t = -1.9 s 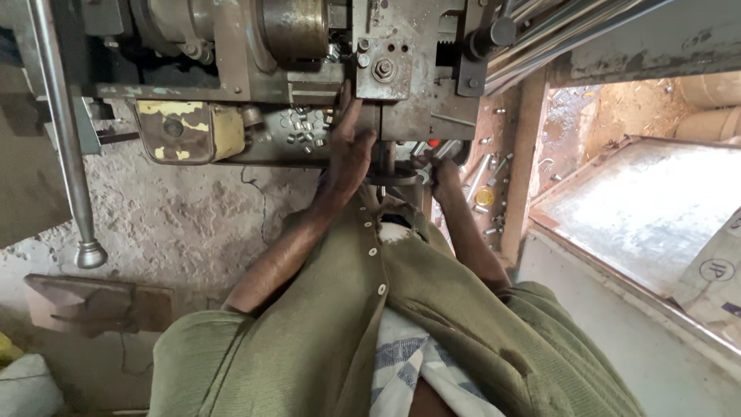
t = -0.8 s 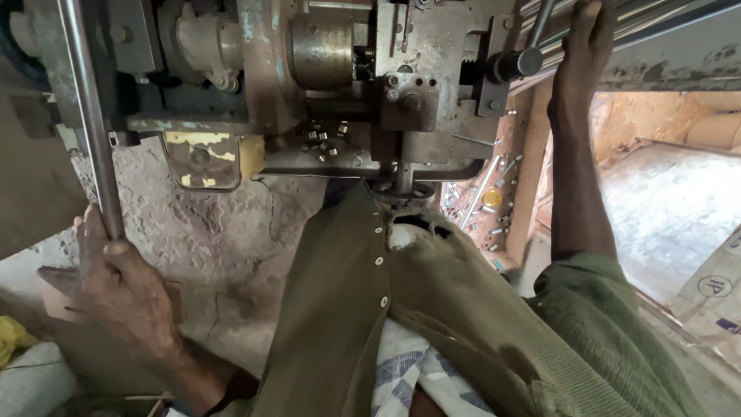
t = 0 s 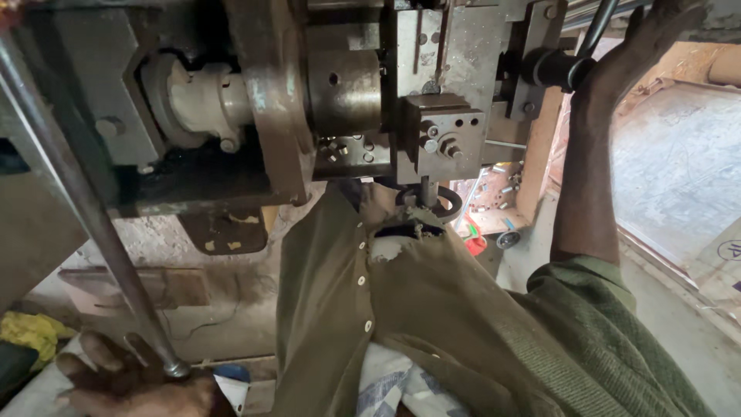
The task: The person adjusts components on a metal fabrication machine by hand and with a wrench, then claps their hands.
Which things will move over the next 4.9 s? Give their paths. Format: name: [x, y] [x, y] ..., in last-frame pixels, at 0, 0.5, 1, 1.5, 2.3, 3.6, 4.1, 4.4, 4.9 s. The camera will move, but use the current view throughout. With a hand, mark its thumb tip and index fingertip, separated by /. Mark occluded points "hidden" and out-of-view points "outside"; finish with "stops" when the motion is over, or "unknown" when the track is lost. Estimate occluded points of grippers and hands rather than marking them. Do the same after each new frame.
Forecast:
long chrome lever with knob end: [83, 197] [91, 250] [98, 257] [96, 284] [101, 292] [82, 185] [71, 211] [92, 203] [70, 191]
dark steel feed lever with round hub: [600, 23] [616, 29] [606, 35] [592, 37] [593, 44] hidden outside outside outside
left hand: [74, 393]/[70, 353] [88, 365]/[81, 341] [92, 353]/[86, 332] [94, 349]/[91, 329] [98, 346]/[101, 323] [129, 277]/[111, 272] [122, 291]/[125, 309] [138, 286]/[138, 305] [123, 292]/[116, 307]
right hand: [664, 26]/[702, 4] [683, 48]/[708, 8] [670, 43]/outside [653, 36]/outside [658, 31]/[646, 1] unknown

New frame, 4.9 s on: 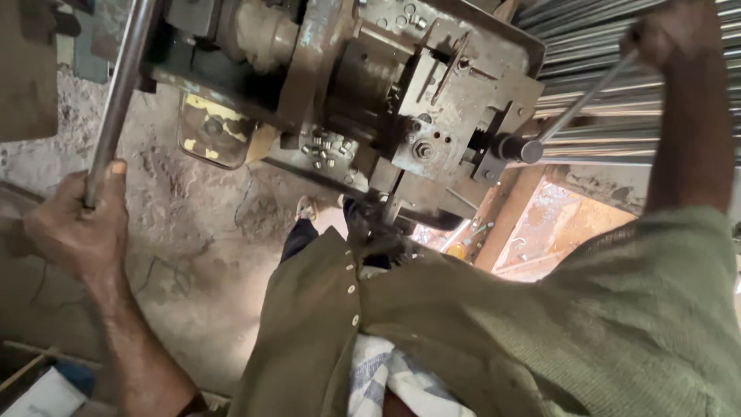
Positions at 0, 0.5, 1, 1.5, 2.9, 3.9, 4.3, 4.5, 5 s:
long chrome lever with knob end: [125, 81] [122, 111] [132, 200] [138, 224] [136, 148] [177, 203] [184, 208] [192, 195] [210, 219]
dark steel feed lever with round hub: [591, 93] [605, 183] [545, 228] [507, 244] [526, 211] [514, 255] stops
thin metal hex wrench: [461, 199] [461, 199] [461, 199] [461, 199] [461, 199] [463, 179] [453, 221] [448, 239] [444, 205]
left hand: [118, 186]/[99, 198] [132, 165]/[122, 172] [164, 204]/[146, 177] [180, 199]/[154, 166] [161, 172]/[144, 151] [185, 177]/[173, 160] [190, 179]/[171, 156] [183, 182]/[152, 156] [182, 209]/[127, 160]
right hand: [627, 60]/[639, 59] [628, 200]/[627, 201] [542, 243]/[551, 256] [510, 239]/[507, 253] [524, 209]/[531, 230] [468, 182]/[470, 178] [485, 213]/[487, 209] [456, 234]/[465, 231] [444, 207]/[441, 205]

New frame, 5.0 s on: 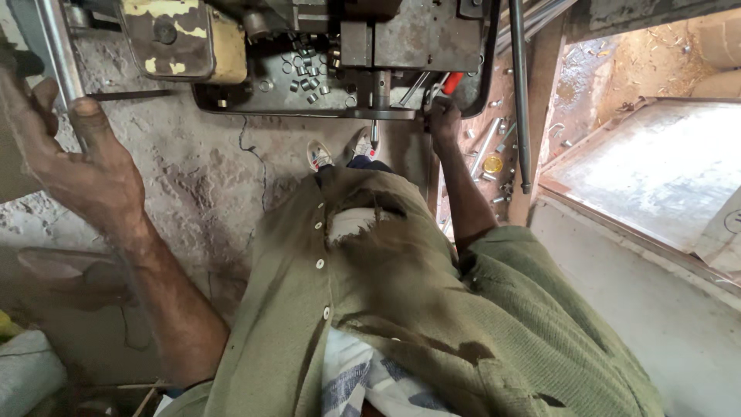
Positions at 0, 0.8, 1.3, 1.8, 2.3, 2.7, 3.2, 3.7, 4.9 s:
long chrome lever with knob end: [60, 52] [75, 60] outside stops
dark steel feed lever with round hub: [520, 87] [520, 87] [520, 87] [495, 9] [509, 25] outside outside [468, 95] [468, 95]
left hand: [94, 124]/[8, 83] [79, 123]/[13, 93] [18, 140]/outside [81, 176]/[98, 127] [198, 218]/[208, 196] [232, 243]/[226, 230] [248, 263]/[233, 258] [188, 157]/[239, 179] [150, 190]/[225, 231]
right hand: [432, 100]/[429, 101] [384, 131]/[390, 126] [524, 126]/[511, 125] [467, 26]/outside [476, 13]/[508, 1] outside outside [438, 74]/[441, 61] [297, 229]/[298, 193]

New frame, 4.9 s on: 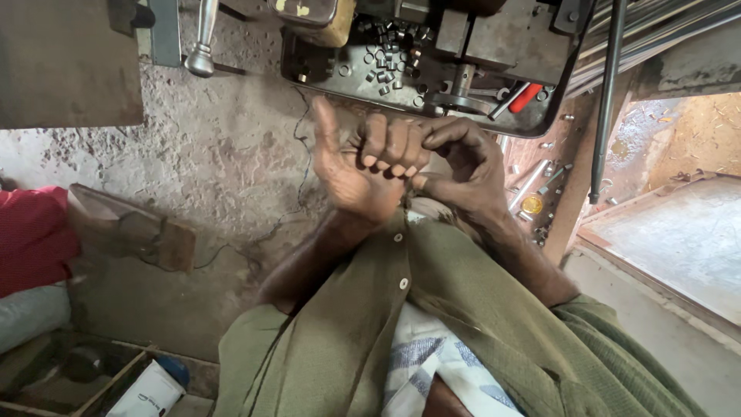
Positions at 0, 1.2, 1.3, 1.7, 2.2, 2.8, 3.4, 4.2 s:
left hand: [310, 107]/[363, 160] [439, 158]/[489, 119] [441, 162]/[484, 117] [419, 163]/[426, 138] [457, 155]/[474, 108] [445, 161]/[450, 137] [451, 146]/[476, 112] [450, 151]/[467, 116]
right hand: [419, 179]/[431, 145] [428, 131]/[441, 85] [426, 128]/[438, 86] [437, 97]/[435, 99] [437, 131]/[434, 77] [445, 101]/[437, 98] [429, 124]/[429, 91] [456, 104]/[437, 89]

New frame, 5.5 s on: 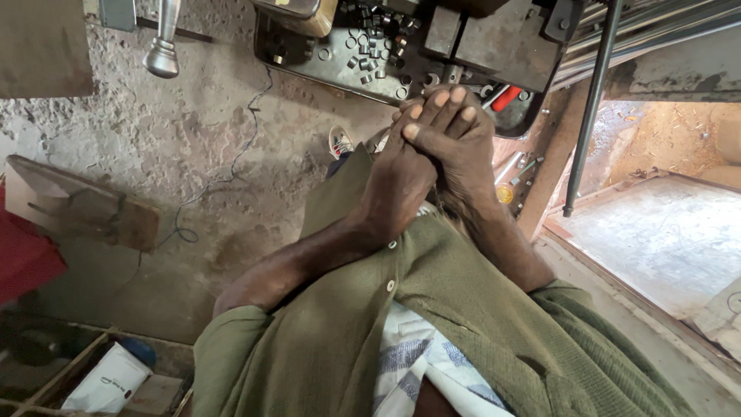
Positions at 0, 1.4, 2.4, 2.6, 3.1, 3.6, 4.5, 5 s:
long chrome lever with knob end: [167, 23] [167, 23] [167, 23] [167, 23] outside outside outside outside
dark steel feed lever with round hub: [591, 104] [591, 104] [591, 104] [593, 39] [598, 87] [598, 111] [585, 107] [563, 122]
left hand: [436, 153]/[470, 109] [302, 75]/[421, 29] [312, 169]/[410, 118] [285, 199]/[279, 109] [235, 35]/outside [192, 63]/[180, 34] [229, 101]/[237, 97] [227, 85]/[219, 125]
right hand: [411, 127]/[425, 96] [347, 270]/[302, 203] [450, 49]/outside [540, 30]/[627, 1] [576, 75]/[575, 105] [583, 100]/[576, 119] [572, 88]/[558, 102] [549, 98]/[548, 118]

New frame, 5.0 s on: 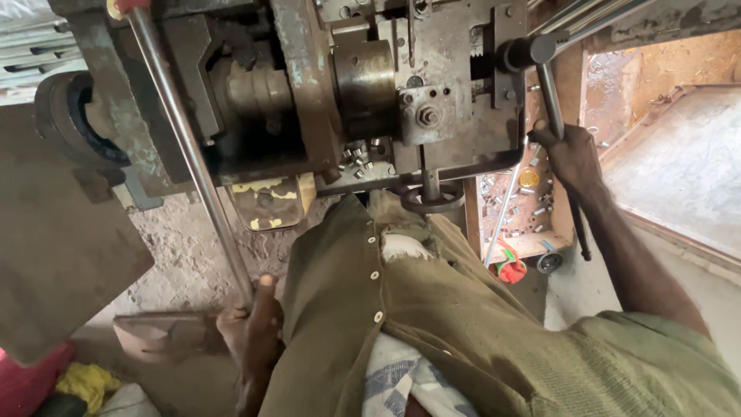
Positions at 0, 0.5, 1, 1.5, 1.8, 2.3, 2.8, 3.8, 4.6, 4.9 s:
long chrome lever with knob end: [191, 156] [202, 155] [210, 148] [208, 154] [207, 158] [204, 149] [198, 150] [227, 198] [196, 188] [191, 181]
dark steel feed lever with round hub: [560, 139] [568, 144] [572, 137] [569, 138] [568, 142] [565, 145] [560, 143] [553, 117] stops
left hand: [267, 276]/[274, 308] [289, 282]/[293, 284] [292, 277]/[288, 273] [292, 277]/[287, 274] [292, 279]/[287, 276] [289, 276]/[287, 275] [288, 273]/[281, 264] [278, 261]/[272, 236] [243, 258]/[235, 243] [238, 255]/[229, 244]
right hand: [536, 133]/[543, 145] [543, 125]/[540, 142] [547, 120]/[544, 141] [546, 119]/[541, 142] [543, 121]/[540, 142] [541, 124]/[537, 143] [538, 127]/[539, 145] [528, 114]/[532, 122] stops

